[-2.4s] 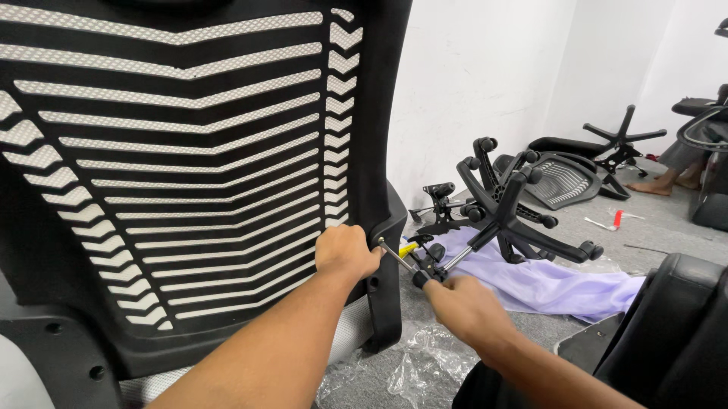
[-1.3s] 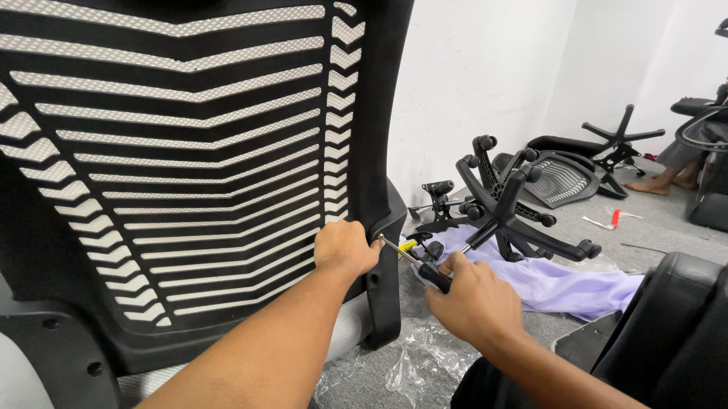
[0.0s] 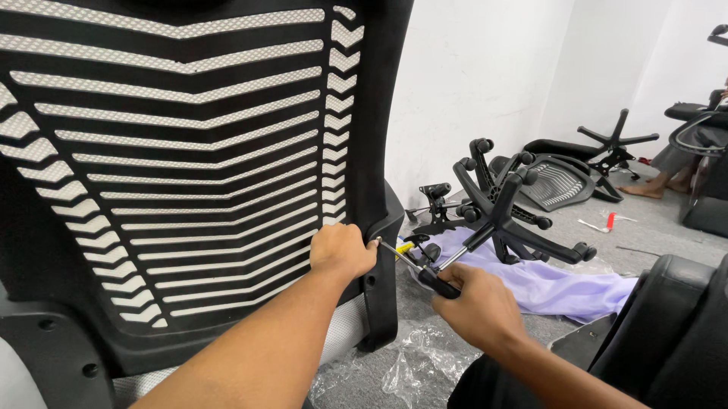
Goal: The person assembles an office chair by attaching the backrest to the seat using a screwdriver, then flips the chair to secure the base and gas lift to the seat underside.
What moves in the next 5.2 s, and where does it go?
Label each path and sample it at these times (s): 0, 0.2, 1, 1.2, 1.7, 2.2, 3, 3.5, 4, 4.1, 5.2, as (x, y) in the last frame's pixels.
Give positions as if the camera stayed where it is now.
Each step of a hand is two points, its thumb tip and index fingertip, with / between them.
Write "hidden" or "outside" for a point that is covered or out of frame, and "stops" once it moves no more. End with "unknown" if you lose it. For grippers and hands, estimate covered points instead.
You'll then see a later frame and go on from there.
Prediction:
black-handled screwdriver: (424, 274) (426, 272) (419, 280) (420, 278) (419, 283) (422, 282) (428, 286) (439, 284) (412, 242) (405, 240) (318, 285)
small metal screw: (378, 240) (379, 239) (379, 240) (379, 240) (381, 241) hidden hidden hidden hidden hidden (272, 297)
left hand: (379, 243)/(353, 250) (379, 241)/(353, 251) (377, 243)/(352, 252) (377, 242)/(353, 252) (380, 244)/(353, 254) (373, 243)/(380, 241) (374, 248)/(374, 242) (380, 249)/(372, 246) (381, 247)/(374, 248) (379, 248)/(372, 251) (280, 294)/(272, 292)
right hand: (437, 302)/(442, 286) (440, 292)/(452, 290) (432, 310)/(441, 296) (437, 313)/(445, 285) (431, 309)/(442, 291) (433, 317)/(444, 284) (440, 318)/(447, 288) (439, 308)/(442, 308) (391, 256)/(394, 248) (383, 255)/(385, 244) (288, 298)/(287, 284)

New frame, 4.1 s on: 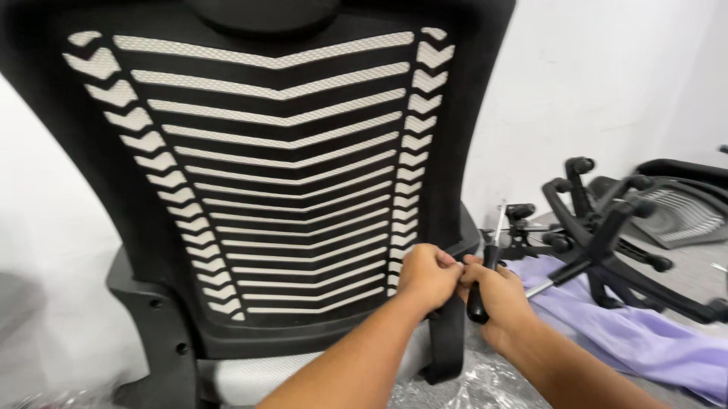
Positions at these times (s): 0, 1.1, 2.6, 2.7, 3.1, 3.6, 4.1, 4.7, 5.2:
black-handled screwdriver: (490, 260) (393, 295) (370, 312) (371, 314) (377, 315) (378, 316) (376, 315) (369, 273) (389, 248)
black and white slatted mesh backrest: (290, 162) (290, 162) (304, 155) (305, 156) (307, 159) (320, 159) (306, 143) (285, 130) (275, 111)
left hand: (460, 266)/(452, 268) (357, 300)/(349, 296) (169, 240)/(129, 256) (168, 239)/(126, 256) (168, 242)/(127, 254) (170, 207)/(167, 232) (161, 163)/(154, 196) (115, 127)/(110, 174) (100, 110)/(106, 154)
right hand: (464, 274)/(467, 261) (364, 305)/(363, 290) (344, 319)/(347, 328) (345, 319)/(351, 333) (351, 316)/(357, 331) (351, 316)/(355, 322) (369, 290)/(370, 298) (367, 234)/(366, 267) (380, 207)/(376, 224)

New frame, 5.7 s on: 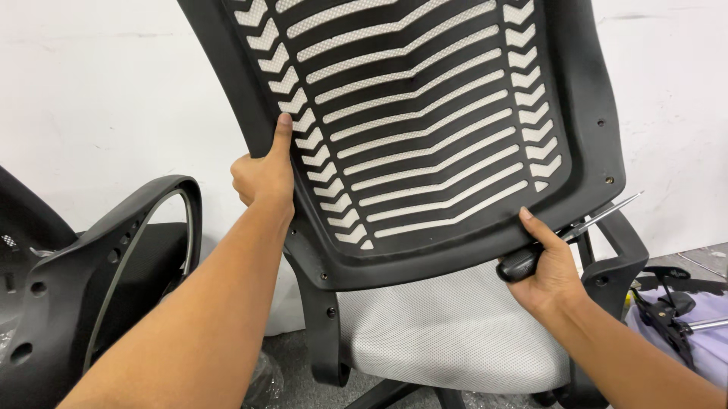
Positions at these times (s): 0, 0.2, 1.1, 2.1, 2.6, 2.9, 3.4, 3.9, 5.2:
black-handled screwdriver: (563, 237) (567, 242) (514, 234) (292, 399) (309, 382) (298, 356) (362, 306) (506, 299) outside
black and white slatted mesh backrest: (409, 97) (402, 104) (331, 155) (250, 353) (247, 382) (232, 364) stops
left hand: (290, 117)/(285, 158) (288, 131)/(277, 175) (271, 158)/(282, 180) (254, 328)/(257, 327) (219, 368)/(198, 342) (253, 362)/(253, 358) (330, 295)/(339, 292) (471, 283)/(474, 279) unknown
right hand: (523, 214)/(522, 212) (524, 221)/(521, 219) (445, 239)/(451, 230) outside outside (282, 389)/(279, 389) (342, 311)/(343, 336) (480, 294)/(470, 308) outside

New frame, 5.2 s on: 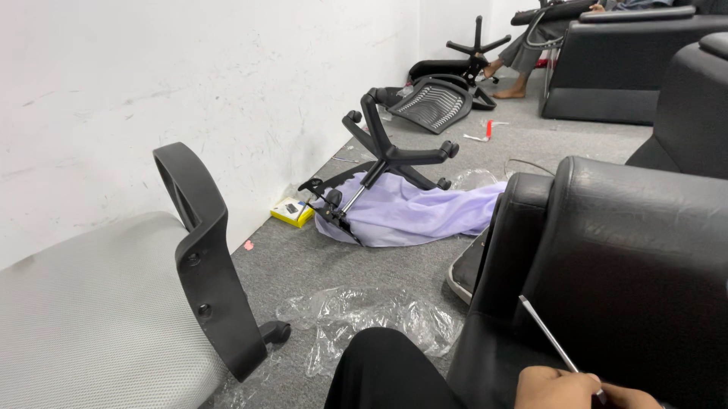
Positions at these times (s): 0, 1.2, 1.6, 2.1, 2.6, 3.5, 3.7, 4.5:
black-handled screwdriver: (574, 369) (163, 380) (180, 368) (176, 369) (192, 359) (272, 406) (231, 402) (265, 353)
grey-seated office chair with armrests and wheeled base: (97, 318) (75, 363) (79, 358) (78, 355) (89, 355) (111, 341) (127, 332) (166, 315)
left hand: (586, 379)/(588, 384) outside outside outside outside outside outside outside
right hand: (578, 397)/(586, 397) outside/(173, 399) outside/(204, 388) outside/(198, 391) (159, 400)/(208, 373) (264, 394)/(246, 403) (250, 361)/(217, 394) (260, 304)/(256, 341)

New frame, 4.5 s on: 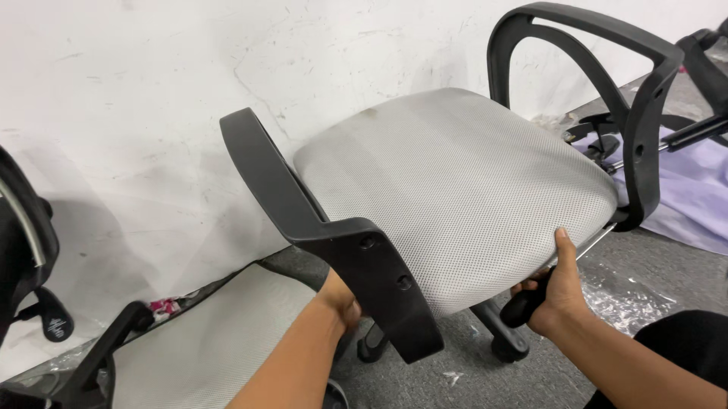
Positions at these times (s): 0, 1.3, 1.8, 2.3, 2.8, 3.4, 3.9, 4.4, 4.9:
black-handled screwdriver: (548, 278) (554, 272) (555, 243) (553, 242) (537, 234) (562, 265) (605, 274) (623, 286) (588, 310)
grey-seated office chair with armrests and wheeled base: (455, 199) (446, 195) (456, 182) (453, 172) (445, 169) (452, 176) (464, 166) (505, 161) (526, 194)
left hand: (370, 249)/(385, 260) (371, 255)/(399, 261) (364, 185)/(390, 217) (342, 130)/(362, 159) (336, 107)/(356, 136) (335, 131)/(376, 164) (397, 77)/(415, 111) (479, 53)/(460, 94) (530, 85)/(496, 107)
right hand: (560, 229)/(541, 262) (531, 233)/(527, 260) (536, 201)/(528, 230) (546, 195)/(535, 223) (528, 189)/(513, 214) (582, 202)/(555, 246) (595, 235)/(570, 260) (625, 244)/(594, 268) (595, 282)/(563, 294)

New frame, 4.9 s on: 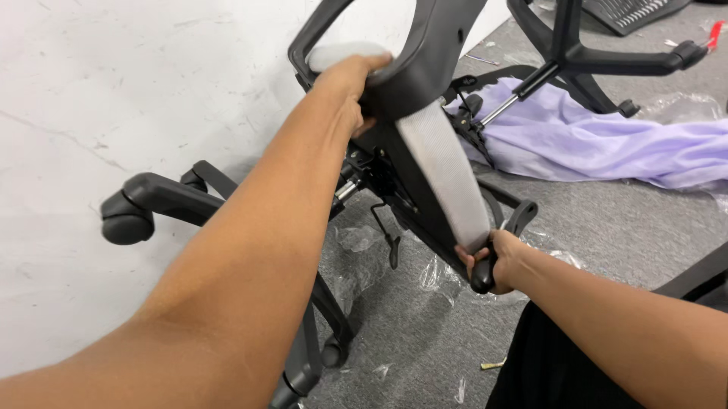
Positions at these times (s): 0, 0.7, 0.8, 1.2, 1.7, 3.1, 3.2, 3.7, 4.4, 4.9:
black-handled screwdriver: (489, 259) (486, 243) (485, 251) (487, 289) (479, 298) (468, 297) (456, 302) (444, 321) (473, 340) hidden
grey-seated office chair with armrests and wheeled base: (415, 165) (411, 164) (416, 166) (428, 170) (427, 169) (424, 166) (408, 184) (372, 238) (389, 251) (370, 258)
left hand: (389, 53)/(367, 80) (332, 254)/(329, 260) (325, 265)/(321, 266) (324, 298)/(297, 306) (321, 282)/(313, 301) (273, 210)/(258, 218) (264, 196)/(240, 199) (276, 198)/(248, 183) (330, 243)/(286, 224) (245, 342)/(229, 266)
right hand: (491, 232)/(467, 250) (480, 225)/(472, 244) (478, 229)/(469, 245) (482, 266)/(474, 271) (467, 272)/(529, 262) (452, 255)/(458, 263) (442, 258)/(449, 267) (434, 282)/(436, 298) (449, 309)/(452, 327) (445, 355)/(443, 345)

